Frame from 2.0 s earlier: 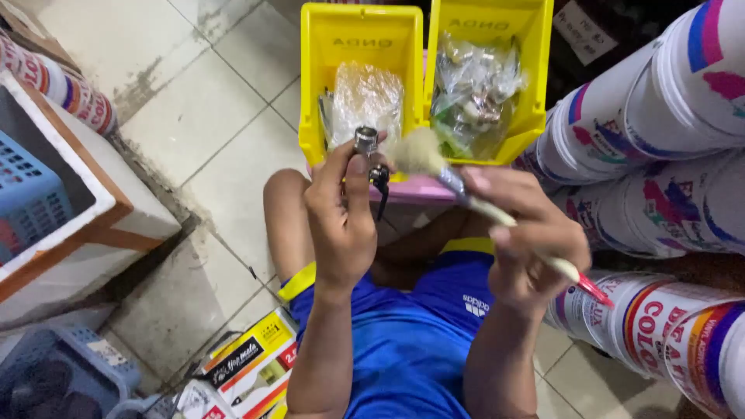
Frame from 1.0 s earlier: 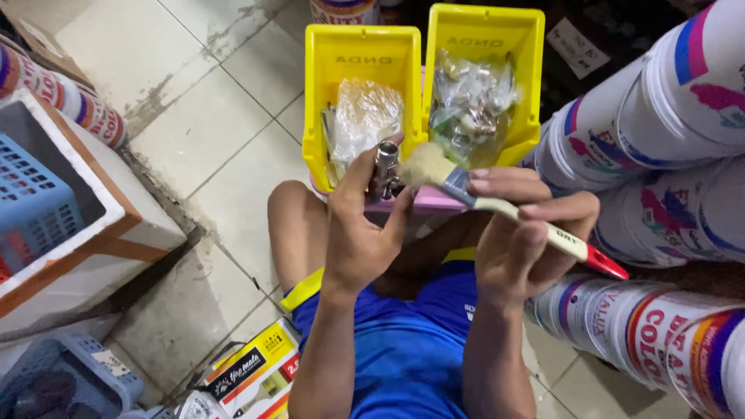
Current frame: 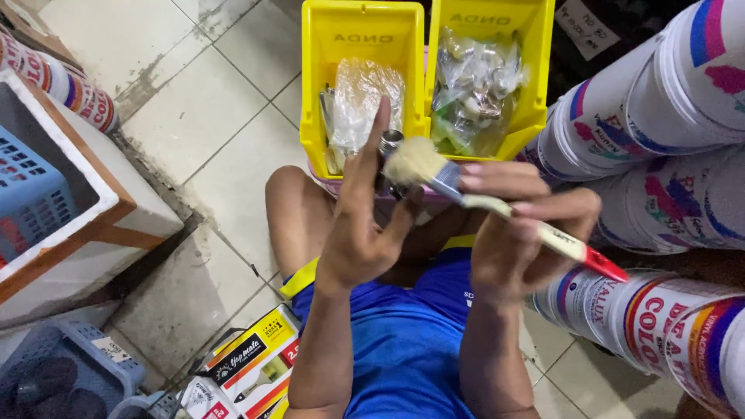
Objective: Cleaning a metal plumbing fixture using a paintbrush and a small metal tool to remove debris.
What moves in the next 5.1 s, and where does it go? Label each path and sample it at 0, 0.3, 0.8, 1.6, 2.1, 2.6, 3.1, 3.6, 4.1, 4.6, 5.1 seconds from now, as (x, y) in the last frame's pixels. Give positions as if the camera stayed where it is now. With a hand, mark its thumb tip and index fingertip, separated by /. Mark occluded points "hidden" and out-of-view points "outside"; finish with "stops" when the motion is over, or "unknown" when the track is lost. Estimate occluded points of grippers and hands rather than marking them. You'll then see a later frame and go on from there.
chrome faucet with black lever: (389, 165) (394, 162) (400, 149) (399, 144) (387, 147) (390, 142) (391, 160) (394, 166) (400, 168) stops
paintbrush with red-tipped handle: (494, 206) (500, 200) (500, 182) (508, 201) (481, 185) (476, 196) (489, 190) (497, 187) (492, 194) (499, 188) (504, 194)
left hand: (418, 202)/(386, 113) (421, 196)/(396, 121) (409, 180)/(398, 113) (418, 183)/(387, 110) (389, 181)/(389, 113) (388, 180)/(390, 118) (374, 186)/(384, 126) (421, 190)/(402, 130) (425, 212)/(408, 128) (410, 195)/(410, 130) (407, 199)/(405, 132)
right hand: (526, 223)/(524, 207) (538, 217)/(534, 201) (523, 195)/(532, 185) (544, 221)/(547, 203) (501, 198)/(508, 186) (506, 210)/(506, 196) (516, 199)/(521, 193) (528, 191)/(528, 187) (525, 199)/(524, 194) (542, 188)/(525, 183) (548, 196)/(528, 192)

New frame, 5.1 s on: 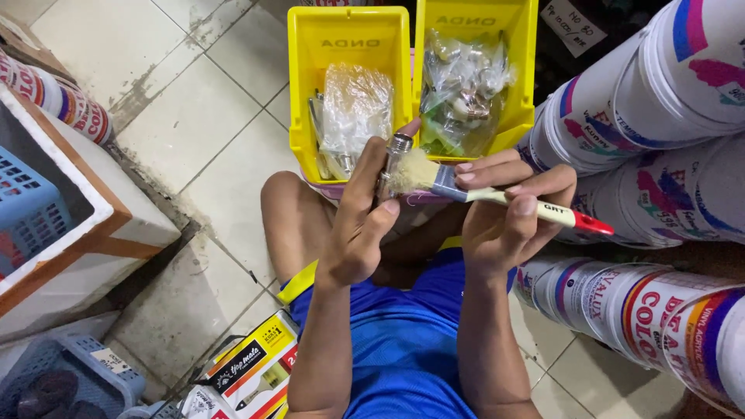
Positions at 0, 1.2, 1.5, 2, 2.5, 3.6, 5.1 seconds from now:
chrome faucet with black lever: (390, 172) (397, 167) (396, 155) (396, 156) (404, 163) (406, 160) (398, 160)
paintbrush with red-tipped handle: (491, 196) (500, 184) (503, 175) (512, 180) (521, 187) (513, 176) (513, 185)
left hand: (396, 203)/(394, 137) (410, 191)/(398, 114) (405, 177)/(399, 124) (403, 177)/(396, 138) (405, 180)/(407, 147) (420, 182)/(406, 137) (412, 180)/(396, 143)
right hand: (533, 196)/(515, 193) (543, 178)/(518, 172) (542, 172)/(511, 161) (545, 183)/(522, 172) (562, 193)/(536, 181) (556, 182)/(529, 175) (535, 190)/(523, 181)

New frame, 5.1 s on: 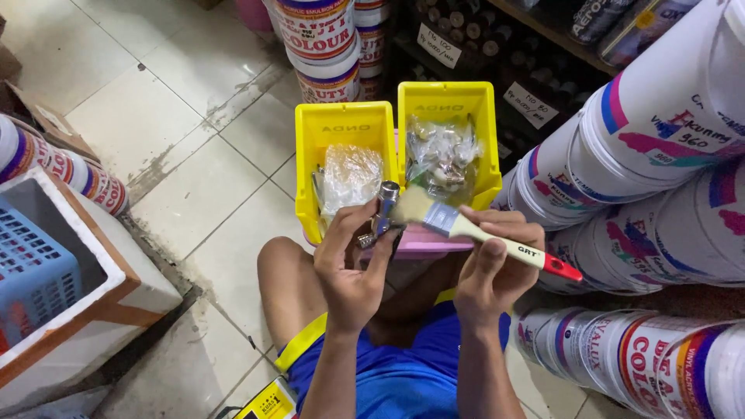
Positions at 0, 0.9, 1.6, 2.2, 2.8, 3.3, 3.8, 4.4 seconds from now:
paintbrush with red-tipped handle: (480, 234) (481, 242) (476, 250) (467, 248) (474, 249) (479, 247) (493, 242) (471, 243)
left hand: (396, 230)/(381, 200) (399, 235)/(382, 209) (395, 231)/(375, 201) (386, 229)/(374, 194) (393, 228)/(385, 201) (386, 225)/(392, 203) (388, 226)/(398, 205) (386, 225)/(381, 194)
right hand: (496, 238)/(489, 230) (495, 253)/(491, 240) (492, 259)/(493, 249) (485, 249)/(476, 243) (490, 247)/(480, 243) (500, 243)/(485, 236) (509, 238)/(502, 234) (486, 241)/(477, 236)

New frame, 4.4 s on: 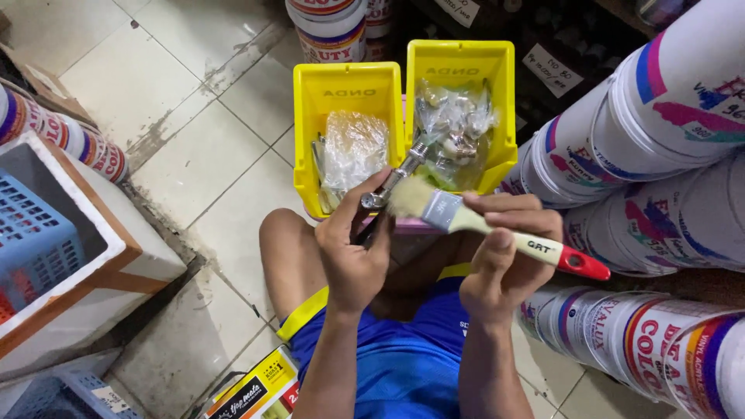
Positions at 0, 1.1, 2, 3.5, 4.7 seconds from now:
chrome faucet with black lever: (393, 182) (385, 173) (396, 180) (395, 185) (408, 194)
paintbrush with red-tipped handle: (488, 226) (489, 211) (496, 221) (504, 222) (510, 232)
left hand: (394, 206)/(389, 171) (369, 203)/(375, 164) (386, 214)/(389, 168) (400, 221)/(386, 167) (415, 227)/(407, 175)
right hand: (505, 225)/(493, 218) (502, 220)/(492, 210) (525, 223)/(508, 215) (527, 221)/(512, 211) (531, 231)/(519, 221)

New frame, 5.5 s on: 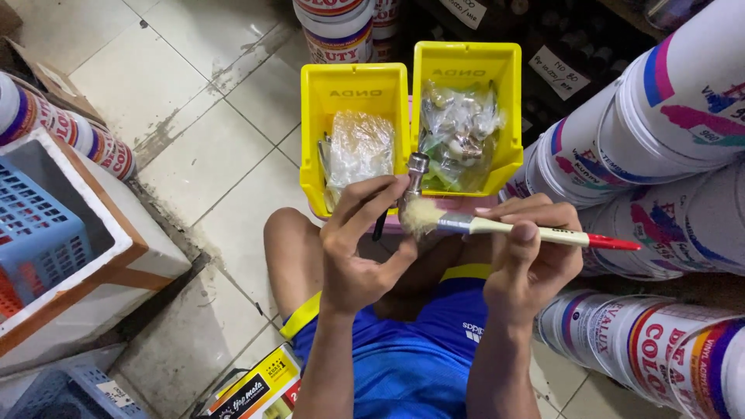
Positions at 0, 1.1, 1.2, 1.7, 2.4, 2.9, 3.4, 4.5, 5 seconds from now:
chrome faucet with black lever: (410, 196) (407, 201) (402, 195) (419, 209) (424, 208) (409, 209) (397, 196) (383, 193) (393, 194)
paintbrush with red-tipped handle: (510, 229) (508, 232) (507, 236) (519, 223) (532, 214) (549, 210) (494, 216) (485, 221) (481, 233)
left hand: (419, 228)/(409, 178) (424, 235)/(402, 173) (420, 232)/(394, 168) (426, 254)/(410, 178) (425, 252)/(412, 178) (421, 243)/(403, 173) (418, 235)/(395, 173) (404, 210)/(375, 192) (406, 216)/(376, 214)
right hand: (523, 221)/(503, 222) (538, 240)/(516, 226) (524, 232)/(506, 226) (537, 260)/(545, 224) (565, 241)/(553, 210) (594, 229)/(571, 208) (531, 227)/(515, 213) (516, 216)/(493, 211) (514, 231)/(490, 225)

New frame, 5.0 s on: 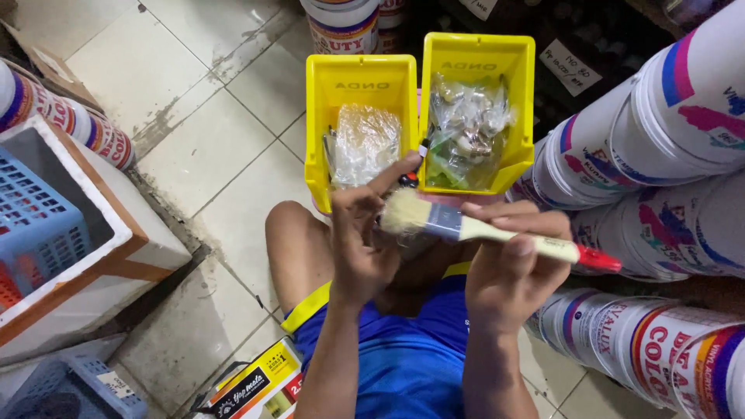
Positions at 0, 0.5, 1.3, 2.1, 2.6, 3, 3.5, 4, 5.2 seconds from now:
chrome faucet with black lever: (402, 190) (396, 197) (385, 184) (398, 186) (405, 189) (409, 197) (417, 204) (414, 205) (409, 209)
paintbrush with red-tipped handle: (491, 232) (502, 216) (480, 209) (499, 221) (488, 225) (496, 235) (543, 247) (532, 237) (534, 253)
left hand: (415, 212)/(384, 210) (413, 206)/(387, 207) (387, 214)/(378, 202) (406, 228)/(400, 164) (426, 239)/(410, 177) (438, 260)/(418, 181) (441, 265)/(423, 186) (429, 255)/(418, 187) (424, 267)/(412, 194)
right hand: (527, 231)/(501, 223) (532, 216)/(508, 208) (504, 210)/(476, 202) (535, 218)/(503, 216) (513, 222)/(488, 218) (522, 228)/(495, 229) (563, 234)/(550, 236) (546, 240)/(533, 229) (556, 255)/(537, 245)

